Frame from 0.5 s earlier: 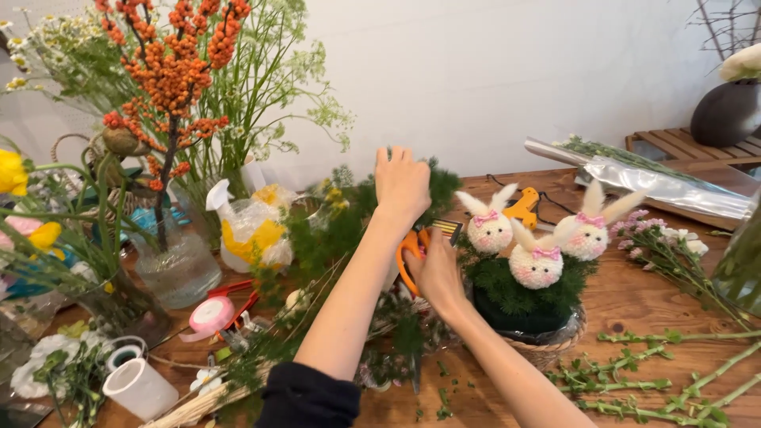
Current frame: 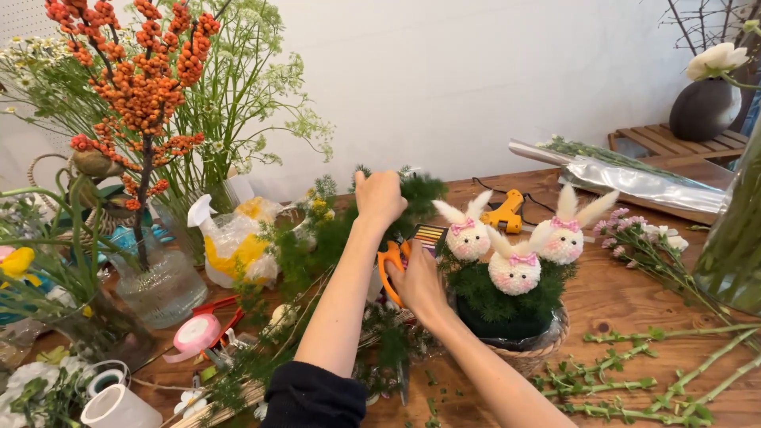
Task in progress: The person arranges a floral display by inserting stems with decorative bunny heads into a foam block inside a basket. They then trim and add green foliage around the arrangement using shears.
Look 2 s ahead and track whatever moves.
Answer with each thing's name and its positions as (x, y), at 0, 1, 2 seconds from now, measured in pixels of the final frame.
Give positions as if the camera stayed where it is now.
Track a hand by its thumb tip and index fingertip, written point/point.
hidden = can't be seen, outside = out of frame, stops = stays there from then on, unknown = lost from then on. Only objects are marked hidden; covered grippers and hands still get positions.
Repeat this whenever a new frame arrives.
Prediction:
orange-handled shears: (394, 266) outside outside
small green fern sprig: (416, 194) outside (447, 370)
left hand: (396, 201)/(395, 198) outside (465, 387)/(461, 364)
right hand: (386, 263)/(403, 249) outside outside

